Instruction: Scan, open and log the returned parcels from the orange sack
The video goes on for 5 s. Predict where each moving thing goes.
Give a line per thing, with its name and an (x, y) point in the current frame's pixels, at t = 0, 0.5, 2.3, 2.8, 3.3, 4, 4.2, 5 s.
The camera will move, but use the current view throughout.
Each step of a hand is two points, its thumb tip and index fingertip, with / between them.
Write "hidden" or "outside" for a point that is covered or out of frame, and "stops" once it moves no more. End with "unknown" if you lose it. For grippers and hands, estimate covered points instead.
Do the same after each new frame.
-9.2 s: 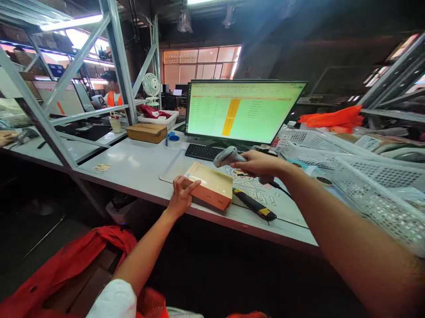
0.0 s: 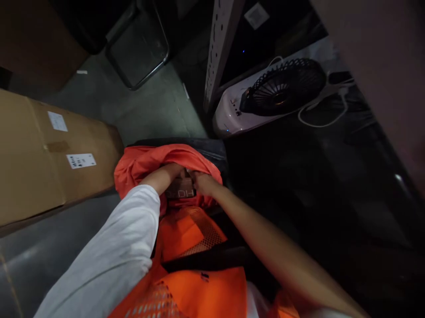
orange sack: hidden (171, 173) (227, 274) stops

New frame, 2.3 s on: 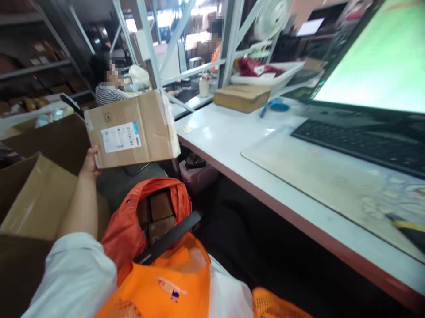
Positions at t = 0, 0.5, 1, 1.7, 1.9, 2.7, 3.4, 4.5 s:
large taped cardboard box with label: (131, 130) (304, 151) (331, 155) (329, 157) (328, 156) (323, 159) (336, 153) (267, 151)
black and yellow utility knife: (408, 230) (408, 230) (408, 230) (408, 230) (408, 230) (408, 230) outside (363, 166)
left hand: (98, 143)/(110, 145) (256, 162)/(237, 137) (275, 173)/(253, 133) (273, 174)/(251, 137) (272, 175)/(251, 139) (270, 176)/(249, 140) (275, 174)/(252, 131) (259, 171)/(297, 134)

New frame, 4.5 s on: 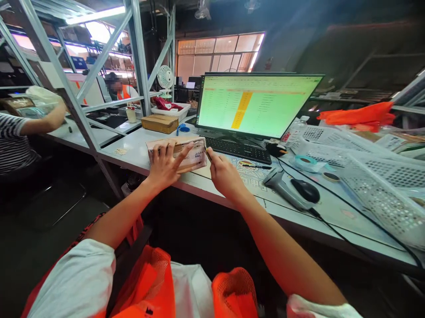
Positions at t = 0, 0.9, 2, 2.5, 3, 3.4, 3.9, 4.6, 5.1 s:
large taped cardboard box with label: (179, 155) (192, 157) hidden hidden (202, 158) (185, 163) (187, 161) (203, 158) (189, 154)
black and yellow utility knife: (207, 152) (251, 145) (245, 142) (252, 161) (276, 144) (165, 152) (170, 152) (258, 148) (236, 176)
left hand: (180, 169)/(188, 142) (169, 182)/(150, 146) unknown
right hand: (212, 163)/(208, 148) (247, 145)/(243, 138) (244, 143)/(241, 141) (252, 160)/(247, 159) (268, 146)/(271, 144) (184, 151)/(180, 155) (185, 154)/(184, 156) (270, 154)/(268, 157) (235, 177)/(238, 180)

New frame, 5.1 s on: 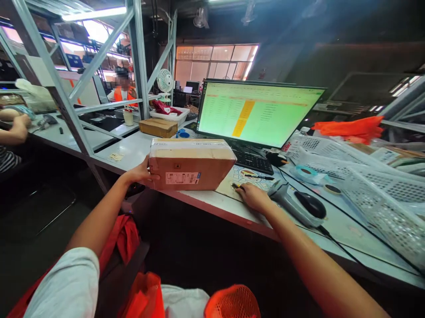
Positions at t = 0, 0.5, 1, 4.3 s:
black and yellow utility knife: (239, 188) (249, 193) stops
left hand: (160, 176)/(162, 154) (160, 149)/(162, 133) (203, 161)/(204, 151) (159, 131)/(158, 144)
right hand: (237, 188)/(241, 192) (220, 139)/(212, 141) (214, 137)/(207, 147) (219, 139)/(212, 146)

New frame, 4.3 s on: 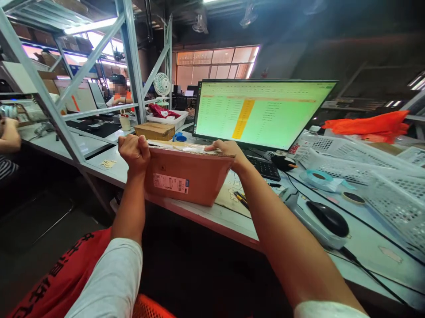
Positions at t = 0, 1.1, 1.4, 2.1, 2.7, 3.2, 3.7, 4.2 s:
large taped cardboard box with label: (186, 173) (190, 166) (185, 167) (183, 166) (183, 165) (187, 167) (177, 150) (184, 159)
left hand: (142, 137)/(142, 150) (154, 152)/(150, 160) (150, 137)/(145, 146) (145, 145)/(161, 140) (142, 151)/(149, 134) (144, 157)/(151, 144) (156, 127)/(161, 137) (161, 152)/(162, 146)
right hand: (212, 143)/(205, 151) (199, 133)/(208, 139) (194, 136)/(202, 144) (176, 138)/(183, 142) (151, 137)/(160, 142) (163, 138)/(172, 143) (182, 135)/(194, 150) (211, 145)/(210, 151)

